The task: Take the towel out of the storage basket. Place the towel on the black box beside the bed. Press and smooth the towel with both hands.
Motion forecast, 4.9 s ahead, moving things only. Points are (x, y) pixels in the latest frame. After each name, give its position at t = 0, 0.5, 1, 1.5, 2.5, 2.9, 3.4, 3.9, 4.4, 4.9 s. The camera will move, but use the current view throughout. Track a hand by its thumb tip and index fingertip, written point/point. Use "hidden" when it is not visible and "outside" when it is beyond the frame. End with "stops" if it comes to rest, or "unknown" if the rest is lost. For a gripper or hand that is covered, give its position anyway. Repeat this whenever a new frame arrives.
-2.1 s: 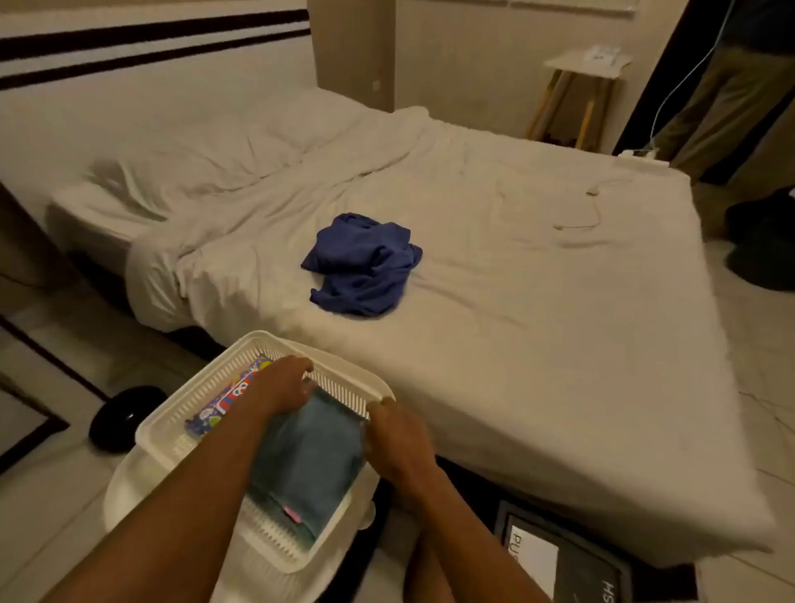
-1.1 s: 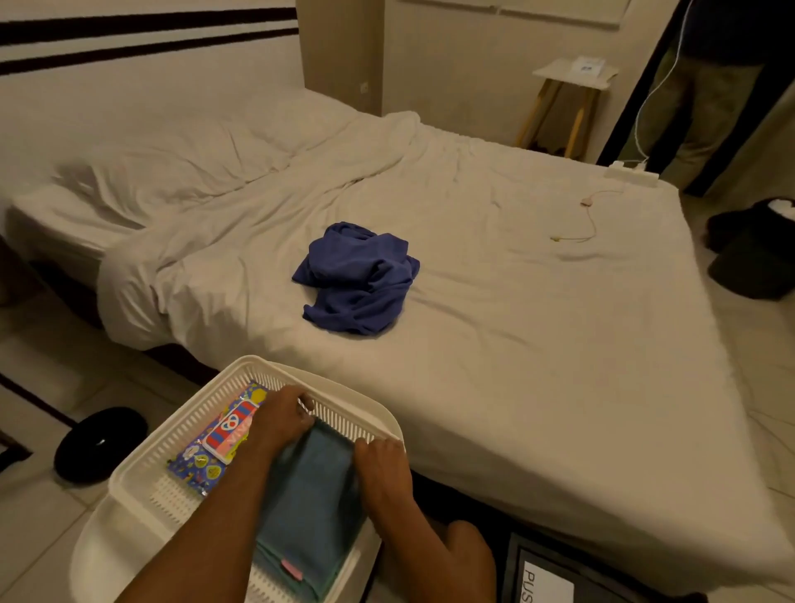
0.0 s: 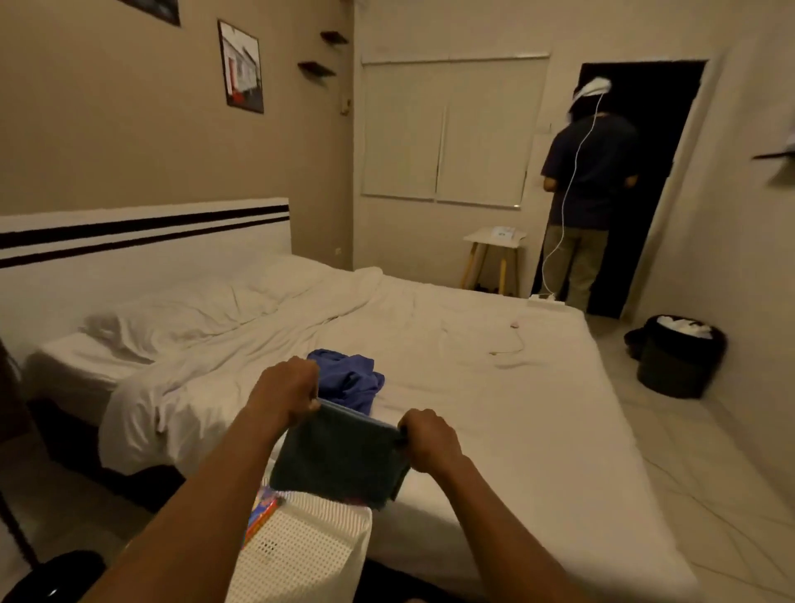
folded blue towel: (340, 455) (560, 564) outside outside outside outside outside outside stops
left hand: (318, 397)/(312, 389) (504, 503)/(496, 493) outside outside outside outside outside stops
right hand: (398, 444)/(402, 435) (624, 549)/(618, 540) outside outside outside outside outside outside outside outside

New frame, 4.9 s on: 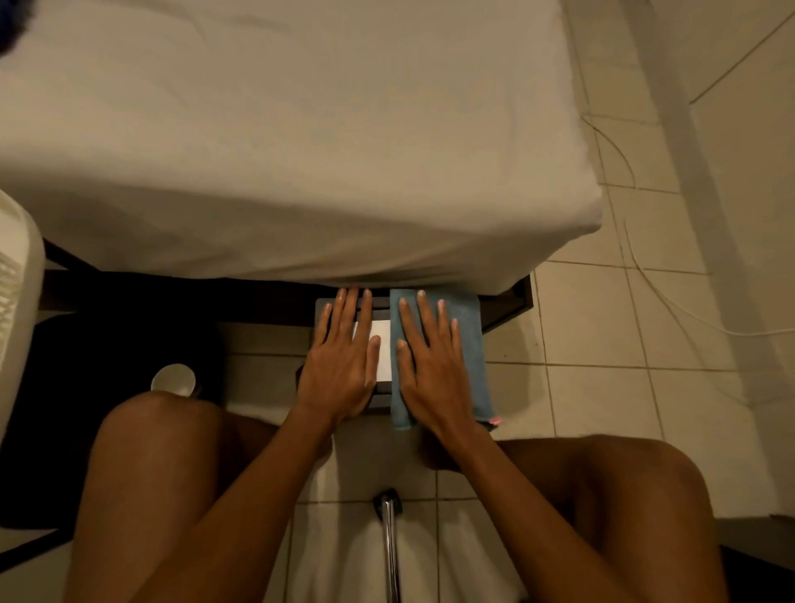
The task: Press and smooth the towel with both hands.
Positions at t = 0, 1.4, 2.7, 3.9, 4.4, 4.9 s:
right hand: (403, 341)/(410, 301) (410, 346)/(420, 304) (406, 332)/(409, 291) (409, 346)/(417, 304) (408, 349)/(419, 307) (423, 321)/(432, 285)

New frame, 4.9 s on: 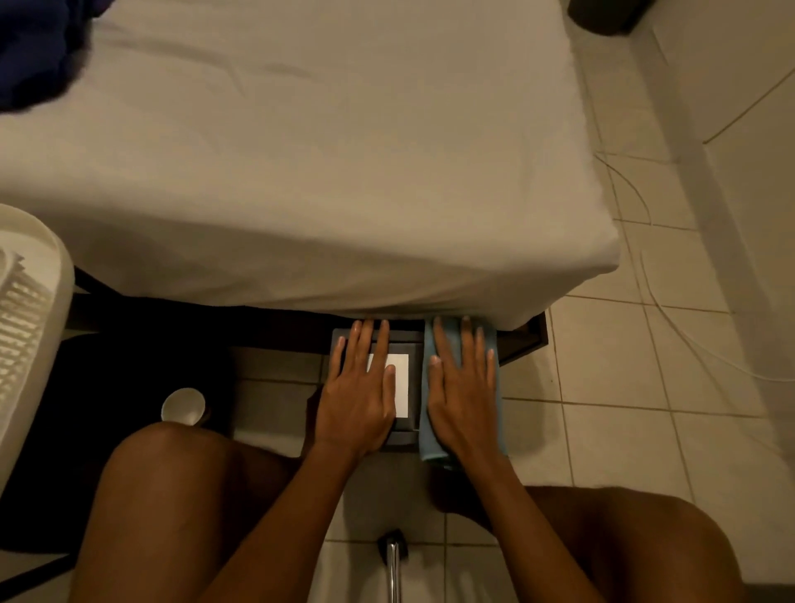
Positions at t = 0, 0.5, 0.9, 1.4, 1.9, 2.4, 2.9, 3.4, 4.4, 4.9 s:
folded blue towel: (461, 390) (458, 399) (455, 407) (455, 397) (459, 419) (461, 402) (463, 414) (460, 428) (456, 422) (461, 426)
right hand: (436, 357)/(445, 320) (425, 380)/(437, 339) (415, 394)/(423, 351) (417, 374)/(426, 333) (422, 410)/(436, 367) (427, 376)/(437, 334) (424, 406)/(442, 365) (419, 417)/(437, 377) (424, 405)/(448, 369) (439, 413)/(458, 378)

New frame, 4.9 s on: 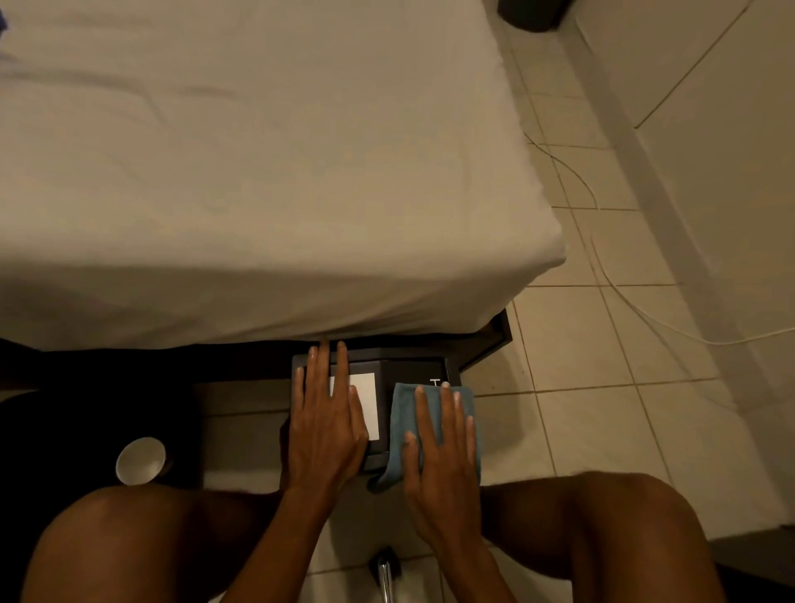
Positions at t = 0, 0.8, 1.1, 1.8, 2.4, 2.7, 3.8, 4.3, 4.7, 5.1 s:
folded blue towel: (434, 439) (438, 426) (437, 424) (436, 430) (429, 423) (431, 415) (426, 415) (426, 415) (429, 405) (429, 405)
right hand: (409, 429)/(425, 390) (418, 413)/(439, 370) (416, 414)/(438, 370) (414, 417)/(436, 374) (400, 415)/(420, 375) (403, 394)/(423, 353) (397, 395)/(411, 352) (395, 400)/(405, 356) (399, 381)/(410, 337) (400, 383)/(416, 339)

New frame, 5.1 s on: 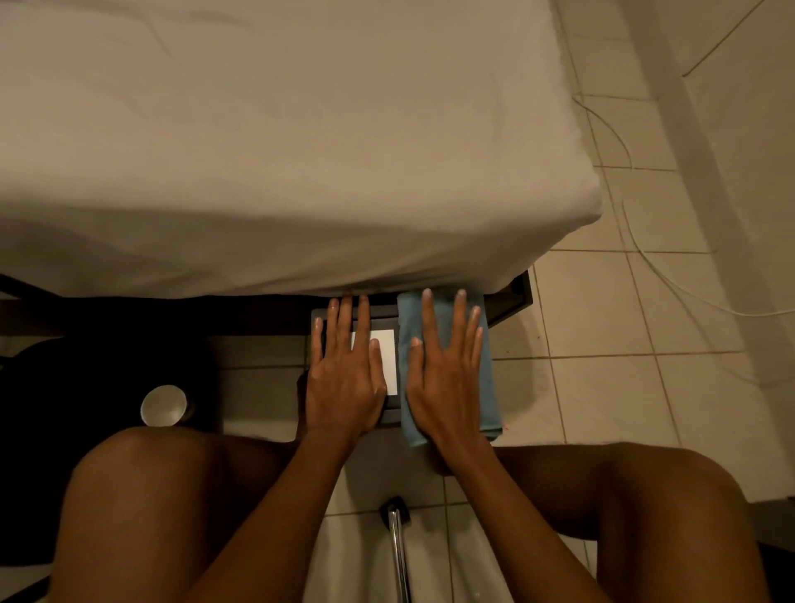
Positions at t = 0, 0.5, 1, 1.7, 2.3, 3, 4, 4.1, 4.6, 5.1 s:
folded blue towel: (446, 364) (449, 355) (447, 364) (449, 376) (446, 353) (450, 365) (451, 378) stops
right hand: (417, 341)/(434, 297) (422, 327)/(440, 288) (415, 351)/(425, 307) (412, 364)/(423, 320) (413, 330)/(417, 289) (418, 345)/(429, 302) (419, 360)/(435, 315) (420, 361)/(436, 317) (415, 388)/(431, 330) (414, 394)/(429, 336)

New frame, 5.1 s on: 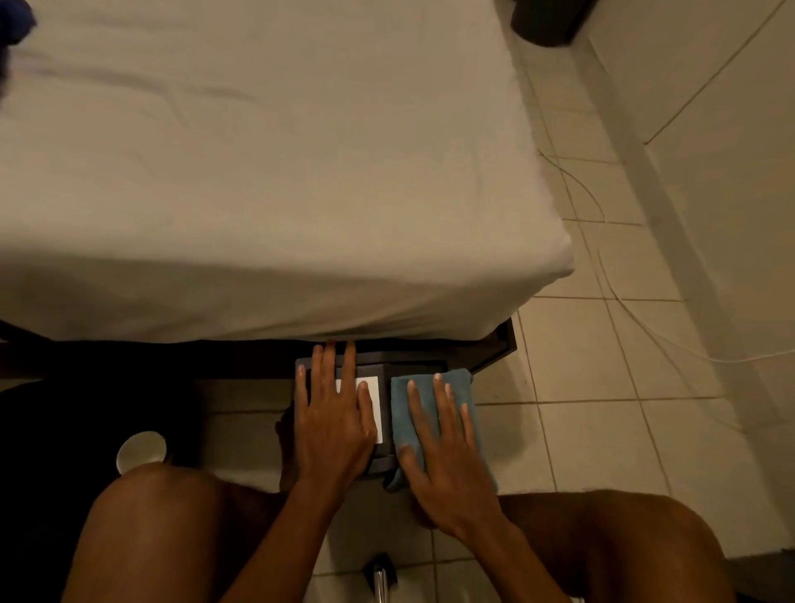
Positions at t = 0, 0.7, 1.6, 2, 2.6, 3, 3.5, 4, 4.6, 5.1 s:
folded blue towel: (436, 429) (442, 428) (433, 413) (436, 430) (432, 415) (431, 416) (430, 405) (431, 408) (431, 410) (435, 426)
right hand: (401, 440)/(416, 382) (412, 422)/(434, 374) (401, 395)/(412, 351) (400, 415)/(413, 370) (397, 395)/(404, 353) (390, 403)/(398, 355) (390, 387)/(400, 344) (390, 393)/(397, 349) (390, 398)/(394, 354) (391, 418)/(398, 372)

